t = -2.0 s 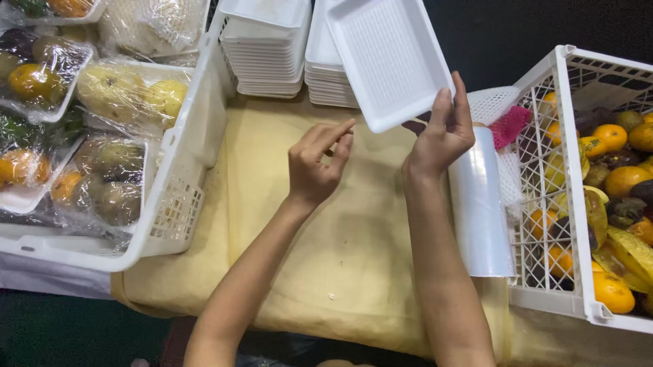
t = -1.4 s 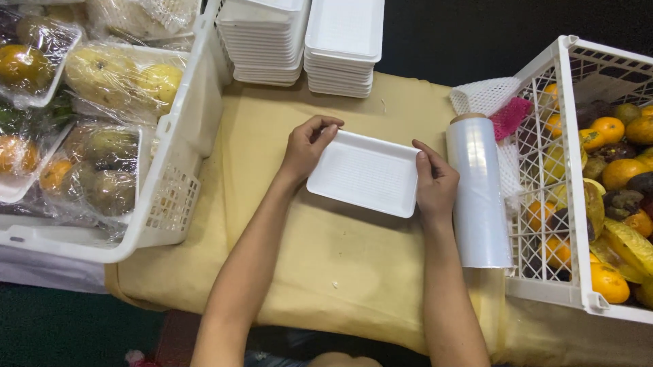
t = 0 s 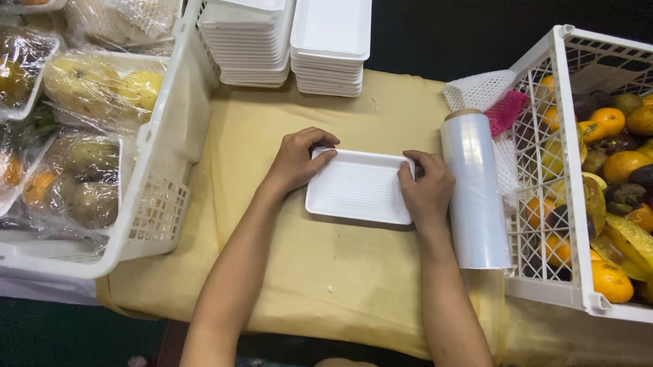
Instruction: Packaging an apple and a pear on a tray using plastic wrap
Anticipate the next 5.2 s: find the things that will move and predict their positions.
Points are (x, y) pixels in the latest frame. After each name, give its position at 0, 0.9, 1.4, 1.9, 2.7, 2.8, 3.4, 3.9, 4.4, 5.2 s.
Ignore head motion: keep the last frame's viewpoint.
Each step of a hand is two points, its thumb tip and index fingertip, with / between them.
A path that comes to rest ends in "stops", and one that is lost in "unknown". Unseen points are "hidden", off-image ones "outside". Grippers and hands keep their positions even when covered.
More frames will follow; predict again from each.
red apple: hidden outside outside outside outside outside (580, 138) (367, 149) (333, 165) (339, 180)
left hand: (332, 154)/(336, 144) (334, 151)/(338, 144) (336, 137)/(342, 131) (416, 185)/(426, 175) (548, 201)/(564, 167) (556, 199)/(571, 168) (516, 165)/(513, 102) (369, 183)/(365, 114) (342, 196)/(332, 140) (345, 211)/(339, 160)
right hand: (405, 165)/(406, 154) (392, 167)/(387, 152) outside/(403, 313) outside outside outside (515, 165)/(601, 111) (361, 178)/(383, 122) (338, 194)/(343, 142) (367, 194)/(352, 145)

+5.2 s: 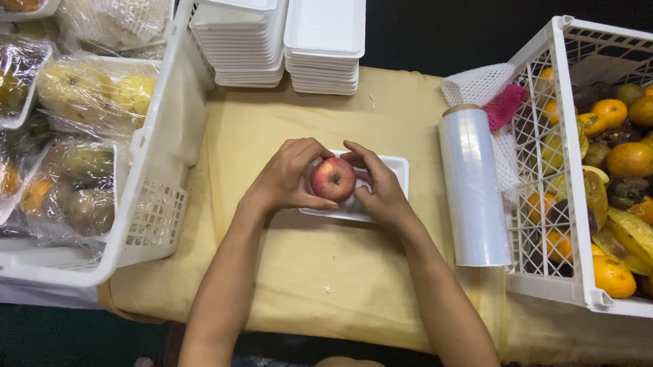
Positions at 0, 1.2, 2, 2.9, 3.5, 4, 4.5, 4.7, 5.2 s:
left hand: (340, 210)/(333, 160) (337, 219)/(338, 161) (335, 215)/(339, 159) (355, 188)/(359, 150) (507, 253)/(523, 218) (615, 267)/(629, 244) (608, 239)/(622, 228) (609, 238)/(623, 228) (607, 198)/(614, 171)
right hand: (362, 193)/(346, 144) (360, 174)/(341, 155) (357, 171)/(342, 152) (464, 234)/(454, 208) outside outside unknown

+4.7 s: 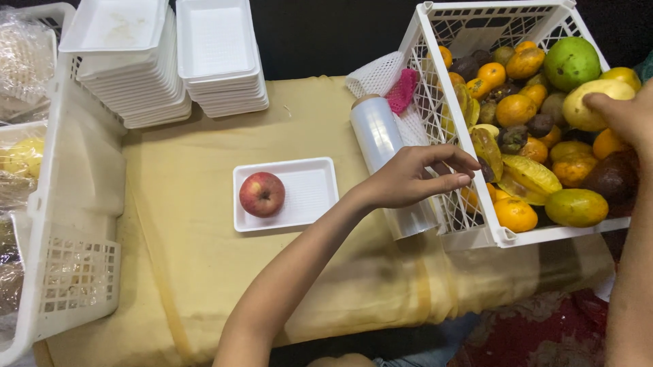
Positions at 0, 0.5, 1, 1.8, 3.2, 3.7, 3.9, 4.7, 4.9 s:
red apple: (262, 195) (262, 195) (262, 195) (262, 195) (254, 193) (248, 197) stops
yellow pear: (599, 105) (528, 93) (362, 145) (292, 186) (290, 189) (296, 193) stops
roll of plastic wrap: (393, 167) (393, 167) (393, 167) (393, 167) (393, 167) (393, 167) (381, 169) (372, 157) (379, 120)
left hand: (465, 182)/(478, 171) (450, 149)/(459, 126) (377, 136)/(382, 106) (269, 191)/(268, 160) (266, 194)/(265, 180) (255, 177)/(254, 153) (298, 187)/(296, 157) (376, 206)/(359, 144) (365, 175)/(345, 114)
right hand: (587, 95)/(641, 84) (523, 96)/(612, 11) (374, 172)/(410, 94) (294, 210)/(306, 156) (291, 217)/(303, 148) (377, 188)/(409, 144) (393, 176)/(406, 149) (374, 172)/(388, 153) (377, 144)/(389, 115)

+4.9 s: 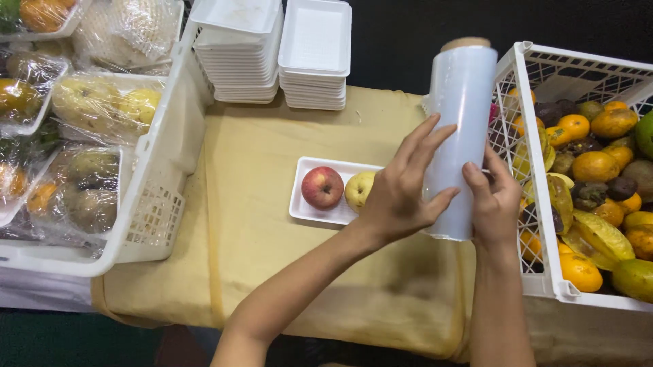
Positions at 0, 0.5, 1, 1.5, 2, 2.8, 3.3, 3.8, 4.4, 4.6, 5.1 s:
roll of plastic wrap: (457, 141) (423, 96) (415, 110) (426, 115) (434, 112) (431, 115) (432, 115) (432, 112) (440, 112) (435, 116) (442, 119)
left hand: (450, 188)/(453, 126) (400, 90)/(381, 52) (395, 92)/(382, 68) (400, 94)/(390, 84) (400, 98)/(395, 91) (398, 94)/(391, 95) (391, 95)/(390, 99) (406, 99)/(404, 93) (407, 101)/(405, 99) (406, 104)/(404, 103) (406, 106)/(407, 103)
right hand: (464, 162)/(478, 137) (439, 129)/(453, 81) (422, 139)/(439, 80) (424, 148)/(454, 87) (428, 150)/(463, 91) (421, 157)/(465, 94) (418, 158)/(469, 94) (418, 157)/(474, 98) (420, 154)/(484, 96) (424, 154)/(490, 95) (415, 160)/(480, 93)

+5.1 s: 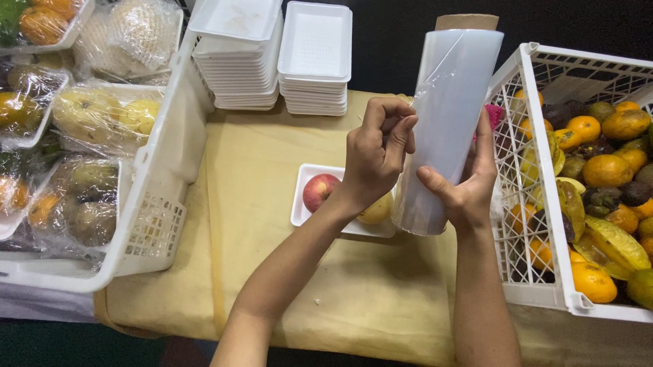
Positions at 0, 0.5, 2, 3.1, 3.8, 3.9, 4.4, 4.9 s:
roll of plastic wrap: (446, 126) (458, 124) (472, 126) (475, 130) (475, 131) (474, 131) (473, 131) (469, 129)
left hand: (408, 117)/(409, 114) (408, 115)/(408, 112) (373, 93)/(372, 96) (359, 103)/(387, 106) (360, 98)/(387, 88) (360, 98)/(387, 86) (355, 104)/(388, 81) (371, 100)/(382, 71)
right hand: (418, 171)/(485, 101) (429, 174)/(500, 100) (456, 162)/(523, 97) (464, 153)/(523, 98) (466, 154)/(523, 97) (465, 154)/(523, 96) (466, 154)/(521, 98) (467, 167)/(519, 95)

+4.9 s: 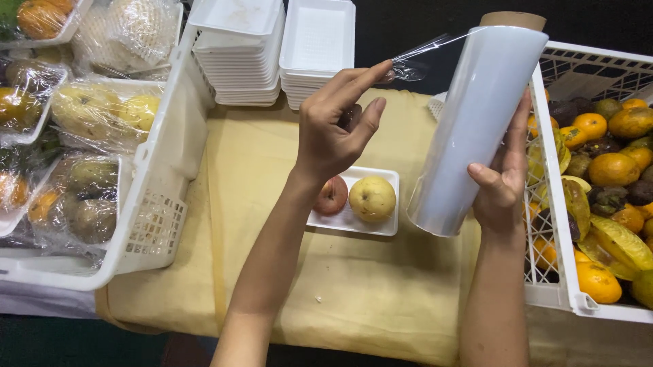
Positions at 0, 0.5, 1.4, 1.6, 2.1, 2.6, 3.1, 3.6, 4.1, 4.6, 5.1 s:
roll of plastic wrap: (474, 126) (473, 138) (451, 197) (454, 202) (447, 208) (453, 203) (458, 201) (448, 201) stops
left hand: (375, 97)/(387, 67) (350, 90)/(359, 59) (312, 137)/(325, 107) (313, 139)/(327, 110) (295, 141)/(305, 112) (275, 138)/(284, 109) (275, 142)/(283, 116) (257, 145)/(261, 119) (233, 141)/(239, 115) (230, 147)/(235, 123) (249, 160)/(258, 142)
right hand: (472, 166)/(527, 92) (464, 162)/(523, 94) (449, 177)/(478, 140) (454, 186)/(473, 151) (451, 204)/(467, 167) (451, 200)/(461, 170) (460, 206)/(473, 171) (446, 206)/(465, 172) (435, 206)/(461, 171) (433, 206)/(453, 174) (446, 206)/(449, 173)

